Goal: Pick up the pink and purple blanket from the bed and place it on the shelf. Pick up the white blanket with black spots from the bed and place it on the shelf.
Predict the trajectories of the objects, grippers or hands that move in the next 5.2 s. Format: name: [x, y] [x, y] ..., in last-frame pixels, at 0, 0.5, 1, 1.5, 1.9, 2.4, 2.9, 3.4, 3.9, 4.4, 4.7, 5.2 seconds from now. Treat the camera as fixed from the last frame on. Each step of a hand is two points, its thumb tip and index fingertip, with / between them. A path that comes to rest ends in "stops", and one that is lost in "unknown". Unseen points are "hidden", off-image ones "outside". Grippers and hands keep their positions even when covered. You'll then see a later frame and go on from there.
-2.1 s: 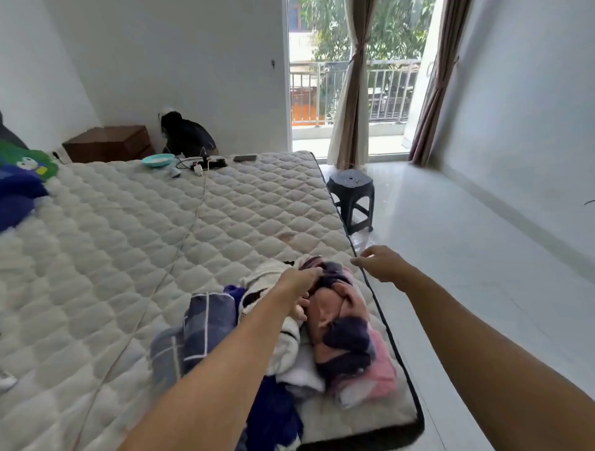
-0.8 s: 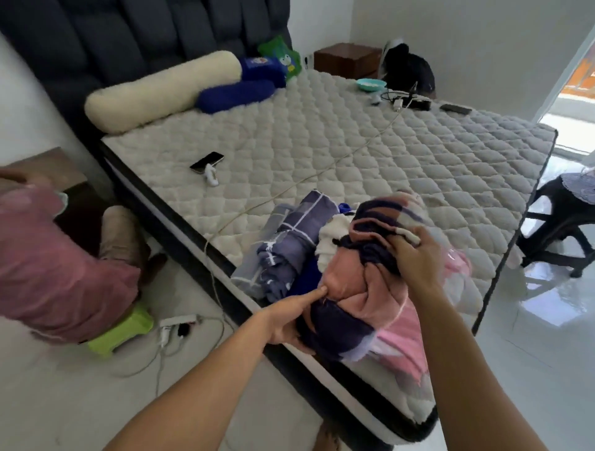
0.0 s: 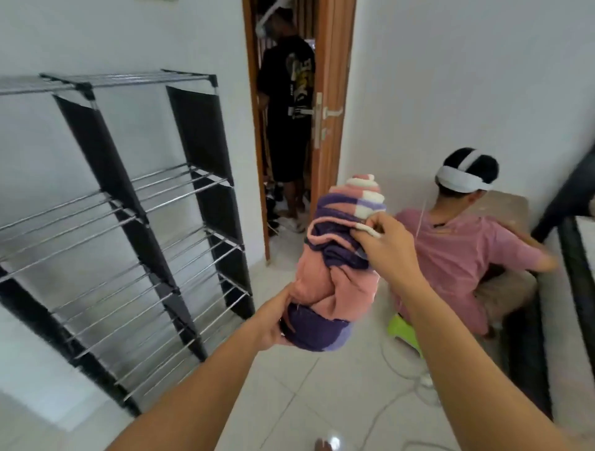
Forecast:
pink and purple rolled blanket: [337, 267] [229, 197] [193, 156] [198, 168] [197, 163] [184, 146] hidden hidden hidden hidden hidden hidden
left hand: [300, 283]/[313, 297] [214, 225]/[230, 229] [191, 170]/[198, 180] [200, 167]/[200, 173] [199, 168]/[196, 172] [190, 144]/[191, 154] [335, 255]/[331, 252] outside outside outside outside outside
right hand: [355, 231]/[365, 238] [220, 155]/[224, 158] [172, 118]/[176, 115] [174, 145]/[186, 139] [181, 138]/[183, 129] [213, 156]/[208, 153] [370, 290]/[370, 286] outside unknown

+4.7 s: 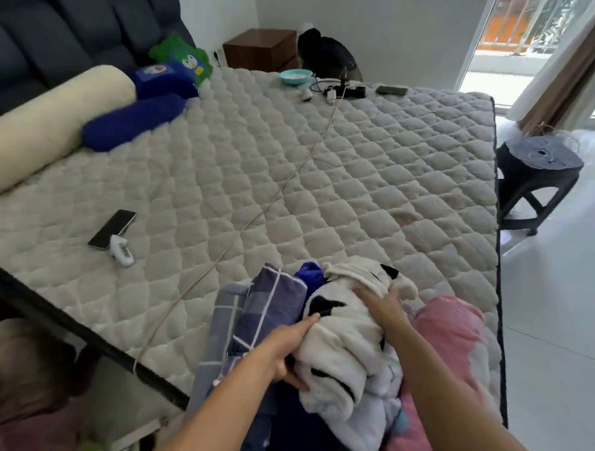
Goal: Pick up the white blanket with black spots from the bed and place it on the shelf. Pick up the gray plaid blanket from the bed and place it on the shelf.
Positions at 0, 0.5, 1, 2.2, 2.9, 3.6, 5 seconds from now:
white blanket with black spots: [346, 335] [349, 335] [285, 282] hidden hidden hidden hidden
left hand: [325, 315]/[320, 337] [322, 320]/[323, 341] [228, 316]/[235, 318] unknown
right hand: [356, 286]/[388, 285] [362, 294]/[386, 288] [296, 261]/[331, 225] unknown

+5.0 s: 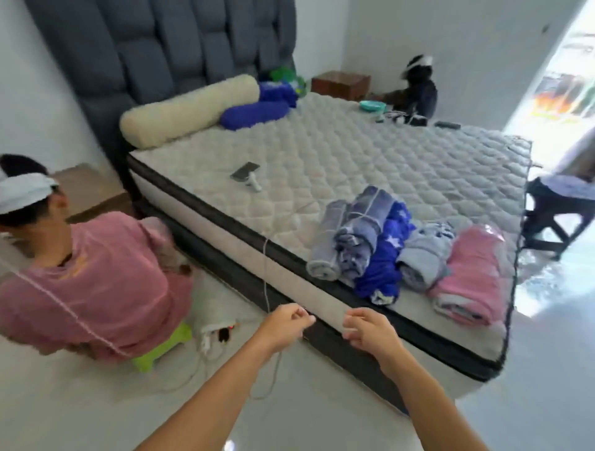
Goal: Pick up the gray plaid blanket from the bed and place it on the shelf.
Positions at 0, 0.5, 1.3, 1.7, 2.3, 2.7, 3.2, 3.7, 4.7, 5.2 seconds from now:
dark purple-gray plaid blanket: [363, 228] [363, 228] [368, 222] [368, 218] [283, 196] outside hidden hidden hidden hidden
left hand: [314, 318]/[309, 323] [361, 240]/[348, 256] [350, 219]/[353, 246] [359, 219]/[360, 240] [255, 224]/[268, 236] outside unknown
right hand: [345, 323]/[342, 320] [408, 265]/[407, 264] [378, 192]/[388, 190] [376, 194]/[382, 198] [289, 158]/[292, 158] outside unknown

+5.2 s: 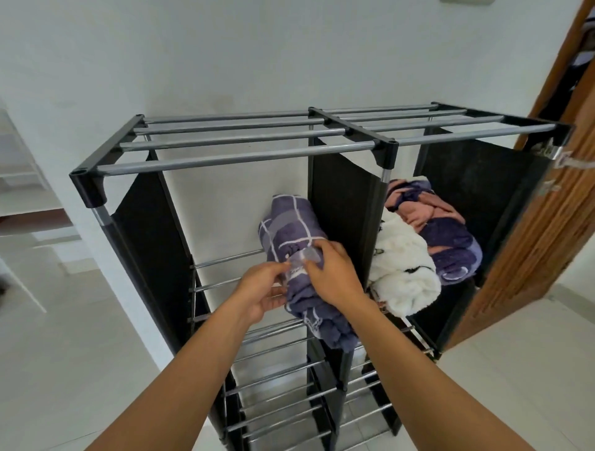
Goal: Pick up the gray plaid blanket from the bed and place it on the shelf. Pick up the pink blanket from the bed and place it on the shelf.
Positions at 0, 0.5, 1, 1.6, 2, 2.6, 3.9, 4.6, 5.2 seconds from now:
pink rolled blanket: hidden hidden hidden hidden hidden hidden hidden outside [246, 305]
left hand: [292, 266]/[293, 269] [390, 286]/[389, 291] outside unknown
right hand: [307, 258]/[312, 242] [421, 390]/[418, 375] unknown

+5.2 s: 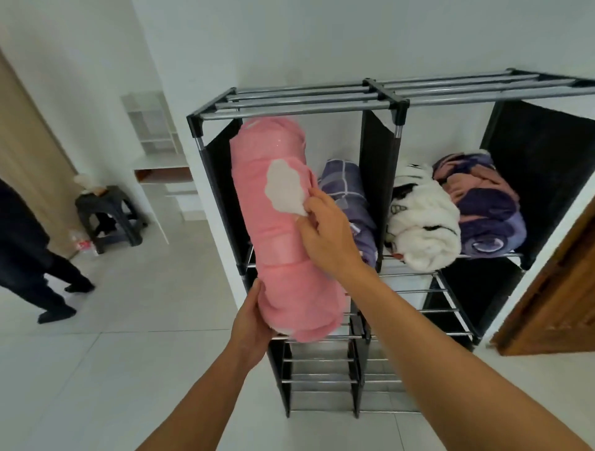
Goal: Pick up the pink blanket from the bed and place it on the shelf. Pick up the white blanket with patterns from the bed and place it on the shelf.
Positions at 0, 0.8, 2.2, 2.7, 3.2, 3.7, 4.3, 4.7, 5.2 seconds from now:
left hand: [263, 279]/[284, 275] [275, 253]/[268, 253] unknown

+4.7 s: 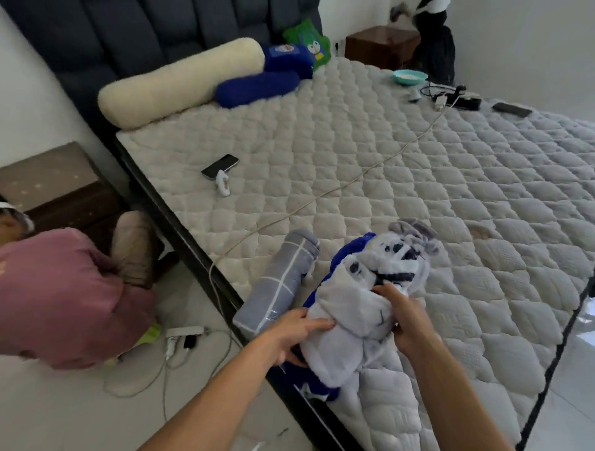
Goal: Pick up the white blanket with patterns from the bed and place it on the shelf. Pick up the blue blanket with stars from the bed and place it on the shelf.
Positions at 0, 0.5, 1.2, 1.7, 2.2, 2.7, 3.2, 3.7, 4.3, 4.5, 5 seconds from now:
gray-white patterned blanket: [364, 302] outside outside hidden hidden hidden hidden hidden hidden hidden hidden
left hand: [336, 320]/[325, 317] outside outside outside outside outside outside outside [230, 386]/[231, 390] [262, 362]/[262, 360] [310, 323]/[297, 339]
right hand: [373, 286]/[375, 289] outside/[18, 397] unknown

